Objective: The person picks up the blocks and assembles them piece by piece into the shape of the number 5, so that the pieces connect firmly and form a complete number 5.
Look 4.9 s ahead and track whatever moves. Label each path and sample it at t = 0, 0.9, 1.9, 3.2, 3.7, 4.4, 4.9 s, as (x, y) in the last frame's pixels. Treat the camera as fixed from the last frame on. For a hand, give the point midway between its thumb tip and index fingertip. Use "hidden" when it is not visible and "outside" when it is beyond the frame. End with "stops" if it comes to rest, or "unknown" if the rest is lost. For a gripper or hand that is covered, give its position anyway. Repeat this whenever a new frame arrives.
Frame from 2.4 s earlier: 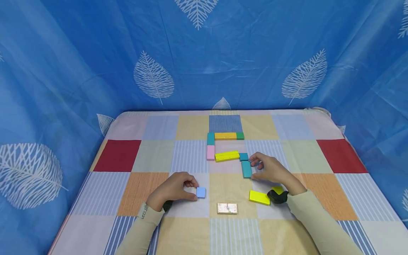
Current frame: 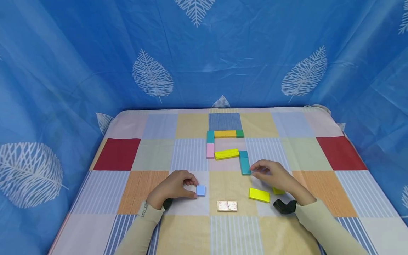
yellow rectangular block: (259, 195) (258, 194) (254, 190) (242, 184) stops
right hand: (253, 174) (257, 196) (254, 194) (242, 186) (241, 184) stops

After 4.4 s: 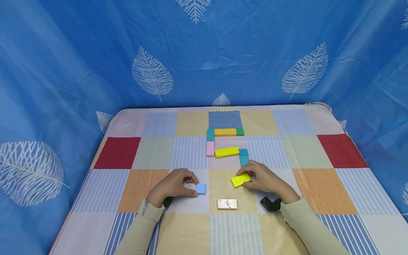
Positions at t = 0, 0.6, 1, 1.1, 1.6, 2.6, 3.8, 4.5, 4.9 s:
right hand: (242, 182) (242, 181) (240, 187) (240, 188) (234, 198) (235, 205) (234, 201) (232, 198) (230, 198)

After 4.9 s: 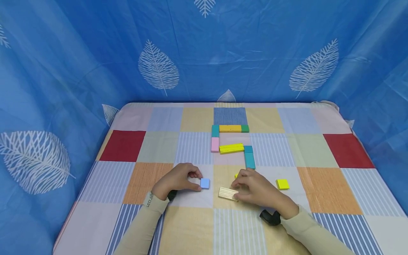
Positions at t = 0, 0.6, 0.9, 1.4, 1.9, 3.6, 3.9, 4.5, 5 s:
natural wood rectangular block: (228, 193) (228, 193) (228, 190) (227, 184) (226, 181) stops
right hand: (235, 195) (233, 197) (232, 194) (232, 186) (231, 183) (232, 180) (239, 179) (273, 174) (285, 178)

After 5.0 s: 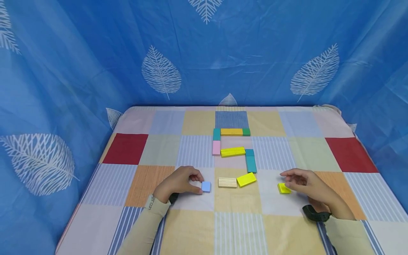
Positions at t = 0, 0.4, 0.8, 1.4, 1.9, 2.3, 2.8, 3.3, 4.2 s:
light blue square block: (206, 186) (206, 186) (206, 186) (210, 184) (213, 182) stops
yellow square block: (284, 188) (284, 188) (284, 188) (284, 188) (284, 188) (284, 188) (284, 186) (279, 183) (262, 172)
left hand: (203, 190) (203, 190) (203, 189) (208, 186) (210, 184) stops
right hand: (286, 181) (287, 188) (289, 189) (289, 189) (289, 189) (289, 189) (289, 188) (284, 184) (268, 174)

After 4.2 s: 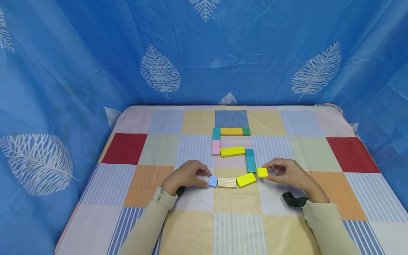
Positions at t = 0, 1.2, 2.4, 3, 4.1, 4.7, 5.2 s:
yellow square block: (262, 172) (240, 164) (220, 168) stops
left hand: (210, 184) (210, 183) (210, 183) (211, 183) (210, 183) (210, 179) (218, 169)
right hand: (267, 174) (245, 167) (224, 169) (227, 165) (254, 178) stops

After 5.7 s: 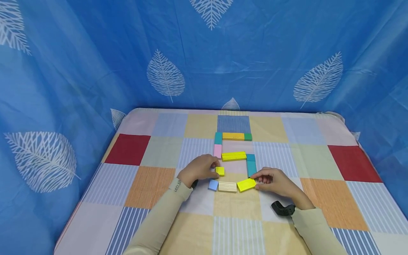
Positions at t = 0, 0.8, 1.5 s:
yellow square block: (220, 171) (206, 173) hidden
left hand: (219, 175) (206, 175) unknown

